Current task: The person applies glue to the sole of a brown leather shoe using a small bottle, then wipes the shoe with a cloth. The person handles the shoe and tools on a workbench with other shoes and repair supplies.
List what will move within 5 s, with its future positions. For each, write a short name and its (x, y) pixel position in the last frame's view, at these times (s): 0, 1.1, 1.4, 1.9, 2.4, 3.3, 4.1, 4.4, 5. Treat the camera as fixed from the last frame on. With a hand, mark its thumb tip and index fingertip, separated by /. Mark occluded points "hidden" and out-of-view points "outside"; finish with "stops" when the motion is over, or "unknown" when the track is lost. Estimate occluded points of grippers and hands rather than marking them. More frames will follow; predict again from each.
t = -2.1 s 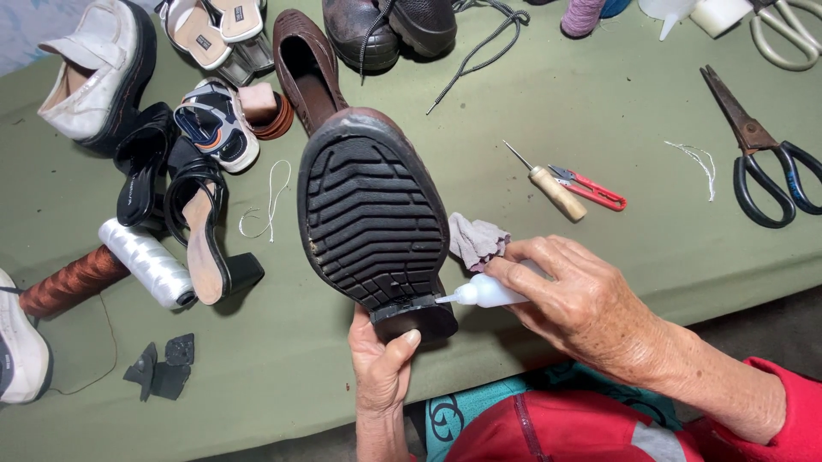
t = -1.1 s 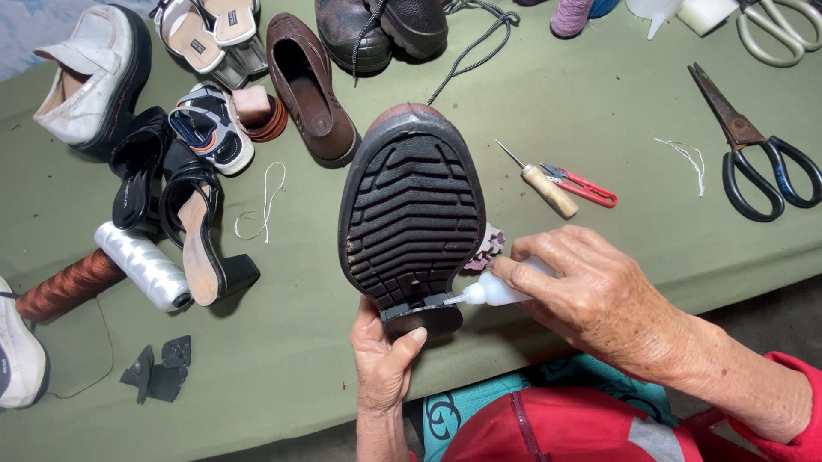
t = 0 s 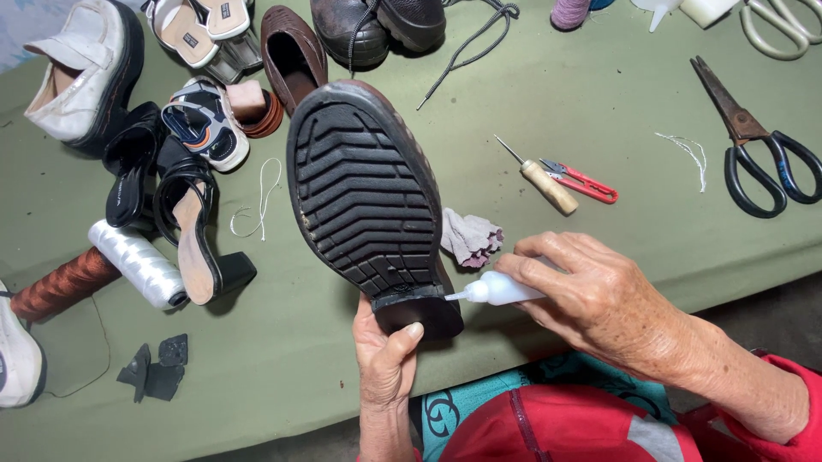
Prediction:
brown perforated leather shoe with black sole: (372, 212) (369, 213) (375, 213) (374, 214) (385, 218) (398, 216) (404, 201) (421, 182) (422, 179)
small white glue bottle: (506, 287) (504, 280) (497, 282) (502, 275) (498, 279) (489, 273) (508, 258) (530, 255) (524, 260)
left hand: (419, 325)/(390, 274) (418, 322)/(400, 281) (422, 324)/(403, 279) (412, 323)/(400, 285) (407, 320)/(401, 282) (412, 323)/(407, 287) (411, 306)/(412, 264) (414, 285)/(419, 242) (422, 285)/(427, 241)
right hand: (518, 288)/(496, 270) (520, 286)/(498, 263) (510, 282)/(489, 264) (518, 282)/(496, 256) (516, 280)/(495, 258) (505, 266)/(484, 253) (525, 269)/(504, 239) (548, 265)/(532, 233) (538, 262)/(524, 237)

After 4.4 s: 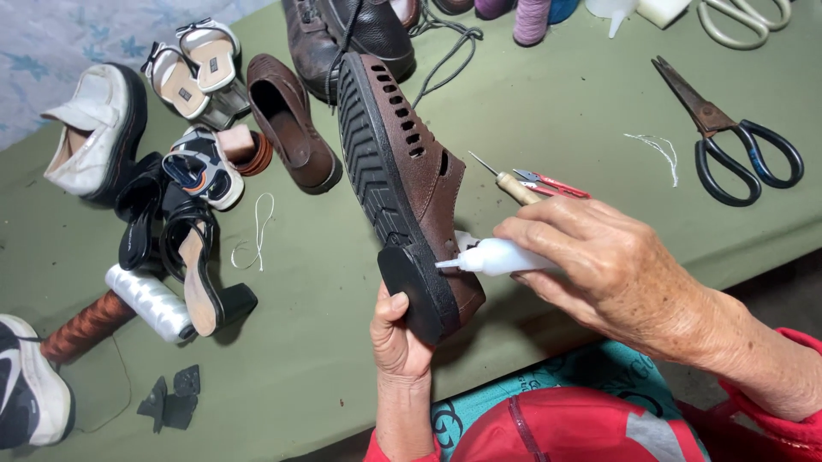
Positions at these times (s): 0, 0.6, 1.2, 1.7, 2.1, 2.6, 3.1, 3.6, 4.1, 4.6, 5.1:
brown perforated leather shoe with black sole: (406, 196) (406, 193) (395, 192) (385, 193) stops
small white glue bottle: (502, 257) (497, 261) (493, 266) (497, 276) (494, 278) (494, 280) (493, 282) (494, 284) (497, 280) stops
right hand: (521, 265)/(501, 236) (510, 263)/(494, 240) (512, 277)/(490, 248) (515, 284)/(494, 256) (511, 285)/(490, 259) (512, 287)/(491, 262) (511, 291)/(491, 266) (511, 294)/(488, 265) (513, 294)/(490, 260) stops

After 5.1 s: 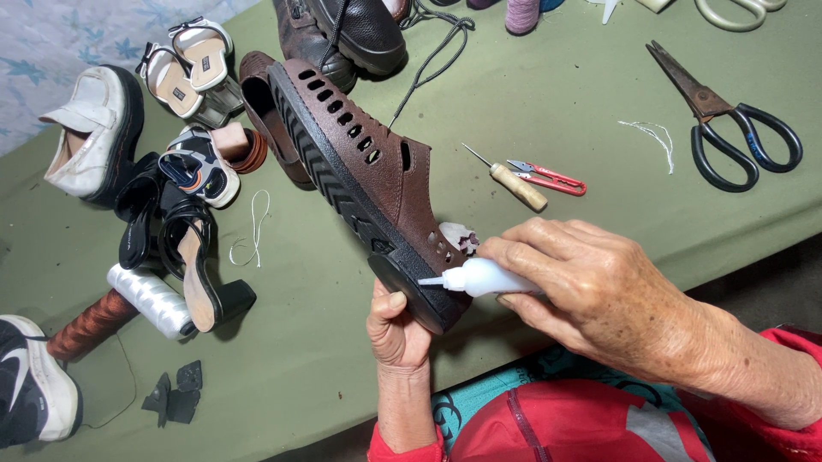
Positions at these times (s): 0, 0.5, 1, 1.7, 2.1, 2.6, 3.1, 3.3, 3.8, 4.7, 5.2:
brown perforated leather shoe with black sole: (376, 194) (378, 194) (381, 193) (386, 194) (372, 191) (348, 191) (348, 191) (349, 190) (349, 191) (349, 187) (355, 184)
small white glue bottle: (488, 276) (484, 275) (485, 269) (493, 255) (490, 261) (489, 257) (491, 253) (488, 256) (489, 254) stops
left hand: (404, 294)/(402, 248) (408, 298)/(406, 251) (412, 303)/(408, 267) (418, 302)/(419, 263) (419, 299)/(407, 265) (422, 294)/(390, 248) stops
right hand: (505, 290)/(482, 256) (501, 289)/(478, 253) (503, 283)/(479, 251) (505, 274)/(489, 239) (503, 275)/(486, 241) (501, 270)/(486, 242) (504, 268)/(489, 235) (500, 268)/(484, 241) (501, 267)/(486, 237) (506, 263)/(490, 235) (509, 258)/(489, 230)

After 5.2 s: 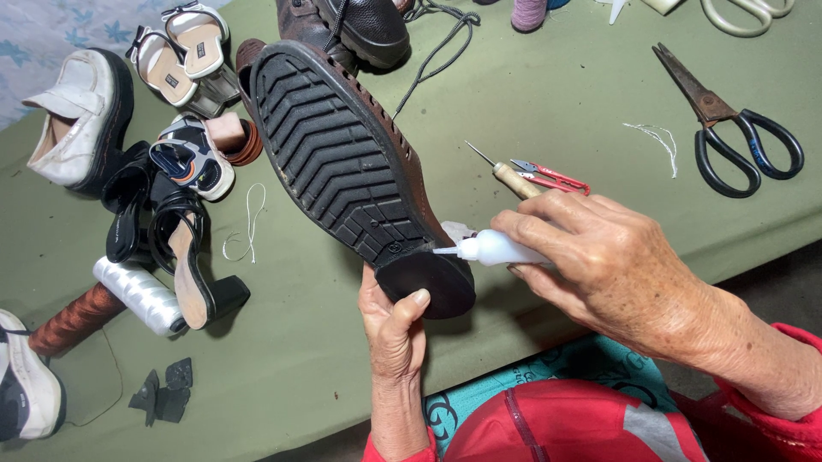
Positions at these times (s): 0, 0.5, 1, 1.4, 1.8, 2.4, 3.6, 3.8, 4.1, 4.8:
brown perforated leather shoe with black sole: (358, 178) (361, 181) (364, 183) (366, 184) (366, 183) (377, 193) (373, 182) stops
left hand: (426, 294)/(392, 243) (425, 294)/(395, 244) (422, 295)/(400, 251) (424, 296)/(403, 254) (426, 297)/(403, 250) (413, 302)/(405, 259) stops

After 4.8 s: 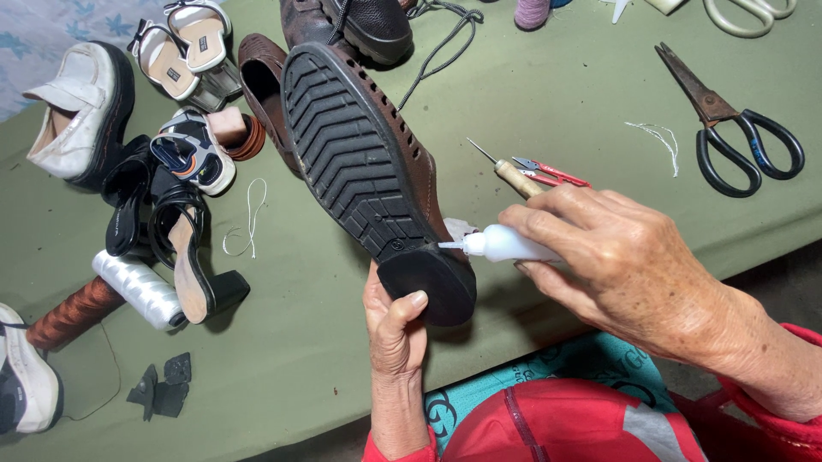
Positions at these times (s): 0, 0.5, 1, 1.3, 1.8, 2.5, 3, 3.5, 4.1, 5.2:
brown perforated leather shoe with black sole: (375, 182) (378, 183) (378, 183) (379, 187) (395, 198) (402, 198) (401, 198) (398, 198) (396, 199) (387, 199)
small white glue bottle: (507, 243) (501, 250) (504, 248) (510, 249) (497, 254) (479, 260) (481, 268) (482, 276) (487, 271) (479, 280)
left hand: (423, 295)/(404, 254) (423, 295)/(407, 258) (424, 297)/(407, 255) (417, 295)/(406, 252) (406, 299)/(405, 250) (405, 298)/(412, 247) (403, 299)/(408, 251) (398, 297)/(403, 248) (395, 293)/(399, 248) (389, 282)/(398, 241)
right hand: (527, 257)/(506, 224) (522, 258)/(500, 231) (524, 258)/(505, 231) (529, 263)/(505, 230) (523, 263)/(493, 234) (499, 260)/(475, 236) (503, 272)/(474, 243) (508, 282)/(479, 253) (508, 282)/(482, 251) (501, 287)/(474, 259)

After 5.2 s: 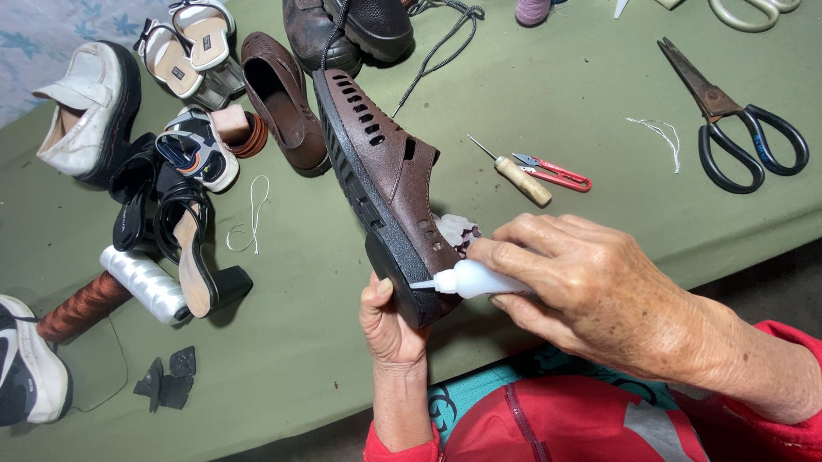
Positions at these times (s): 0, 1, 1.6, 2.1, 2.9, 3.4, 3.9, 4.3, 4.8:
brown perforated leather shoe with black sole: (389, 198) (379, 205) (381, 208) (381, 208) (365, 215) (361, 222) (357, 224) (348, 226) (346, 226)
left hand: (391, 280)/(400, 239) (375, 273)/(388, 244) (377, 274)/(389, 242) (377, 273)/(390, 244) (375, 273)/(385, 241) (373, 268)/(378, 237) (374, 266)/(376, 237) (374, 268)/(362, 247) (376, 269)/(359, 240)

